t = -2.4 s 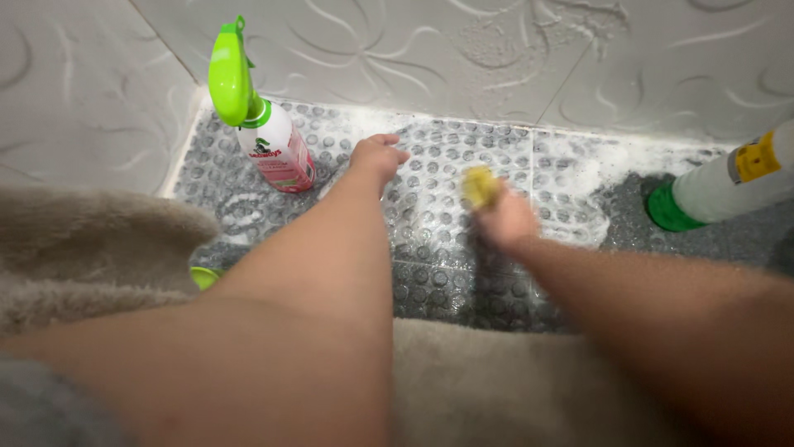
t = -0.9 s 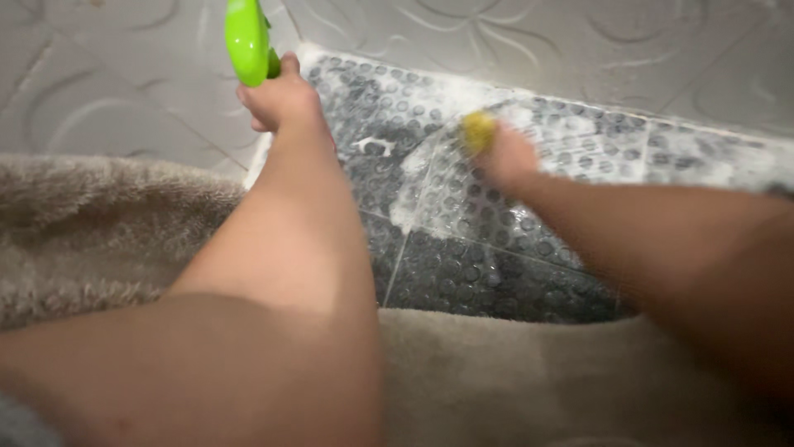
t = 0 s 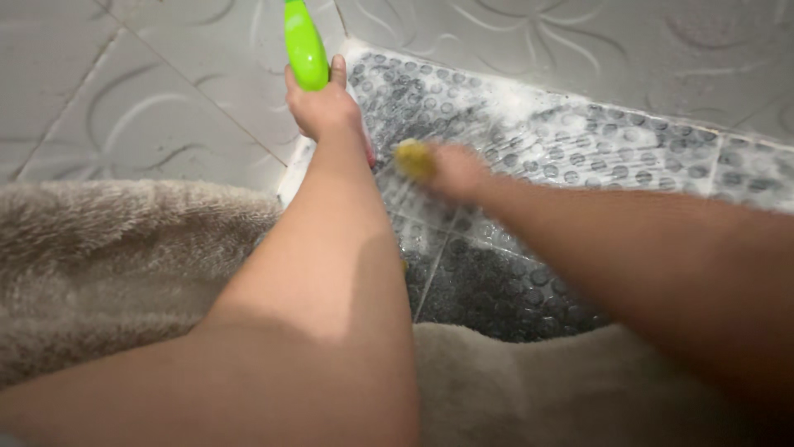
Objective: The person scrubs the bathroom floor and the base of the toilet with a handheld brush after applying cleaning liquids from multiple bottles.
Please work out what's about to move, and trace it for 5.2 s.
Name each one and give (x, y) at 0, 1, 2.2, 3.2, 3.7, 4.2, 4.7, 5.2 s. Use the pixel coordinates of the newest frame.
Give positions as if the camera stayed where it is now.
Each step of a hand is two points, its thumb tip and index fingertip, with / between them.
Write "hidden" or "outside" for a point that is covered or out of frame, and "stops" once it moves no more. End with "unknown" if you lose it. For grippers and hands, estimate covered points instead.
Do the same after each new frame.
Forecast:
yellow scrub brush: (416, 161) (510, 160) (516, 158) (305, 26) hidden hidden hidden (278, 28)
spray bottle with green trigger and pink label: (325, 93) (321, 104) (297, 116) (266, 106) (246, 107) (240, 112) (246, 107) (240, 114)
left hand: (340, 62)/(302, 58) (352, 89)/(296, 120) (303, 97)/(255, 80) (245, 46)/(221, 48) (232, 67)/(211, 67) (230, 77)/(207, 79) (237, 73)/(214, 73) (233, 78)/(203, 77)
right hand: (405, 172)/(417, 163) (498, 182)/(516, 160) (505, 179)/(528, 145) (305, 27)/(310, 25) (287, 35)/(292, 30) (259, 20)/(263, 10) (260, 14)/(265, 4) (267, 37)/(278, 25)

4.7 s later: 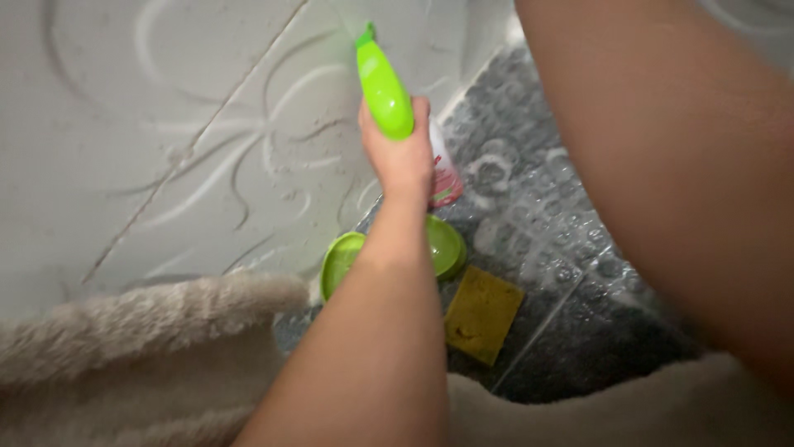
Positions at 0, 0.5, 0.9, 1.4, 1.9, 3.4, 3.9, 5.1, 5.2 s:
yellow scrub brush: hidden (453, 39) (496, 39) (488, 68) (499, 61) (574, 116) (641, 147) outside outside
spray bottle with green trigger and pink label: (411, 129) (403, 133) (404, 128) (387, 129) (385, 130) (391, 152) (388, 164) (436, 141) (436, 141)
left hand: (418, 98)/(394, 93) (411, 103)/(381, 96) (414, 104)/(394, 103) (404, 105)/(385, 99) (404, 105)/(387, 100) (411, 112)/(368, 113) (451, 178)/(389, 218) (663, 235)/(622, 236) (672, 232)/(629, 232)
right hand: (441, 24)/(449, 13) (440, 48)/(454, 35) (483, 40)/(501, 30) (484, 66)/(502, 53) (477, 70)/(497, 58) (549, 129)/(574, 115) (606, 160)/(628, 165) outside outside

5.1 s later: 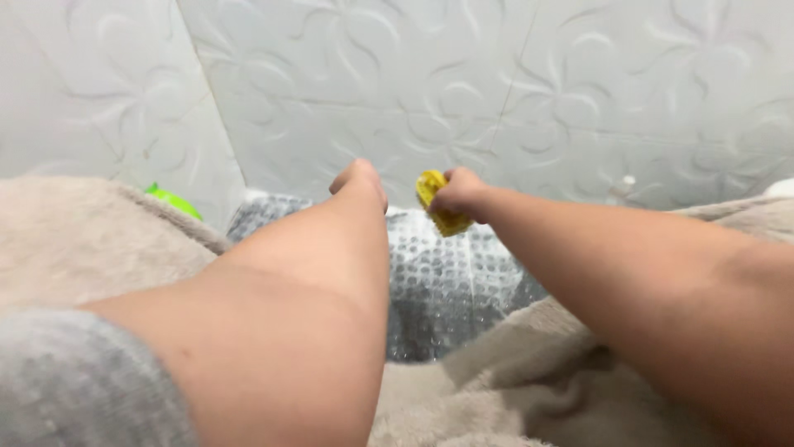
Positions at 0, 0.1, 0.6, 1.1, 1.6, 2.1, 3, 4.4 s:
yellow scrub brush: (438, 202) (455, 194) (484, 252) (501, 224) (526, 238) (528, 225) (645, 273) (468, 178)
left hand: (356, 163)/(348, 175) (360, 161)/(351, 173) (358, 151)/(353, 164) (372, 174)/(373, 182) (408, 183)/(407, 190) (434, 181)/(427, 193) (435, 177)/(429, 185) (360, 168)/(355, 173)
right hand: (430, 209)/(439, 188) (447, 201)/(455, 177) (474, 259)/(490, 232) (485, 230)/(501, 215) (520, 248)/(536, 237) (519, 233)/(538, 220) (599, 259)/(617, 259) (457, 180)/(475, 170)

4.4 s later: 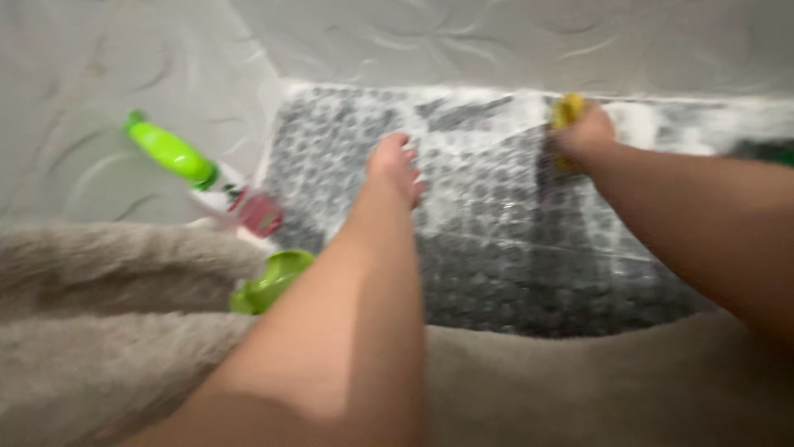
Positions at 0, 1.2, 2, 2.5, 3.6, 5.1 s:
yellow scrub brush: (568, 127) (669, 182) (781, 204) (789, 212) (755, 195) (540, 120)
clear bottle of green liquid with yellow label: (772, 154) (772, 154) outside (702, 51) (606, 159) (426, 76)
left hand: (406, 136)/(402, 140) (510, 123)/(505, 129) outside outside (684, 97)/(660, 140) (460, 104)/(399, 71)
right hand: (551, 132)/(578, 112) (647, 192)/(674, 175) (762, 221)/outside (769, 223)/outside (734, 206)/(776, 198) (545, 141)/(553, 121)

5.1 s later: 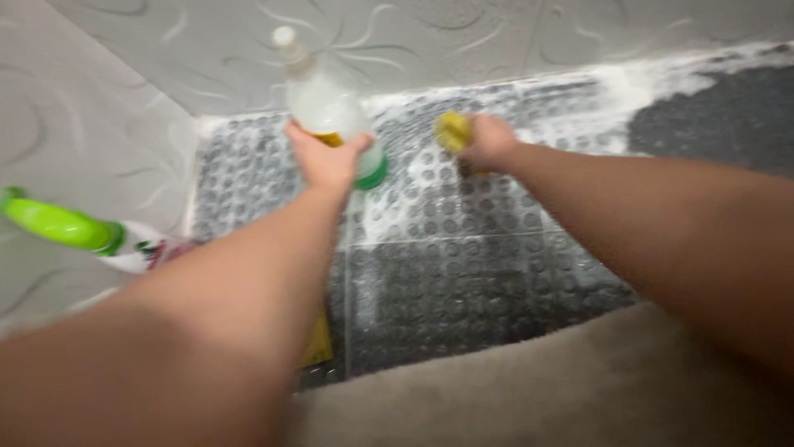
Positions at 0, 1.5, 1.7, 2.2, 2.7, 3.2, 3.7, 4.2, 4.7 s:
yellow scrub brush: (457, 137) outside (738, 166) (784, 157) (740, 80) (570, 130) (579, 203) (534, 206) (519, 189)
left hand: (368, 136)/(304, 113) (500, 278)/(488, 226) (501, 278)/(489, 224) (497, 280)/(487, 222) (505, 274)/(490, 211) (505, 269)/(488, 209) (492, 277)/(481, 227) (415, 213)/(415, 221) (369, 219)/(363, 226)
right hand: (464, 156)/(469, 136) (765, 183)/outside (719, 166)/(723, 172) (719, 142)/(751, 144) (715, 85)/(755, 75) (574, 156)/(585, 132) (578, 230)/(589, 213) (527, 227)/(545, 213) (514, 214)/(520, 194)

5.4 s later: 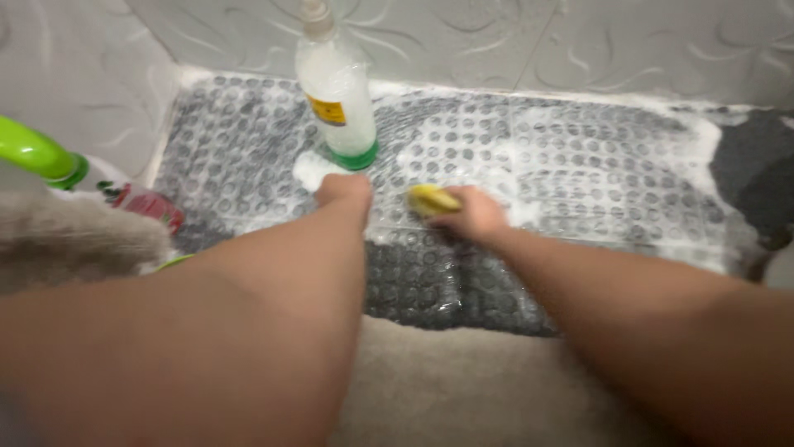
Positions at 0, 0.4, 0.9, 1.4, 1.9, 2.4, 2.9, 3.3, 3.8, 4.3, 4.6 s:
yellow scrub brush: (434, 201) (502, 178) (486, 199) (558, 166) (528, 128) (444, 152) (452, 229) (465, 224) (484, 245) (451, 214) (474, 209)
left hand: (363, 195)/(356, 200) (365, 192)/(360, 198) (404, 185)/(400, 191) (458, 137)/(458, 142) (508, 82)/(507, 105) (472, 119)/(468, 134) (456, 252)/(441, 225) (463, 248)/(454, 233) (479, 252)/(472, 243) (457, 224)/(447, 207) (459, 216)/(443, 191)
right hand: (431, 224)/(442, 200) (494, 195)/(522, 179) (476, 209)/(498, 193) (570, 148)/(568, 157) (527, 122)/(522, 120) (561, 147)/(546, 135) (522, 224)/(515, 214) (518, 234)/(509, 218) (509, 225)/(502, 213) (513, 232)/(505, 220) (522, 236)/(516, 226)

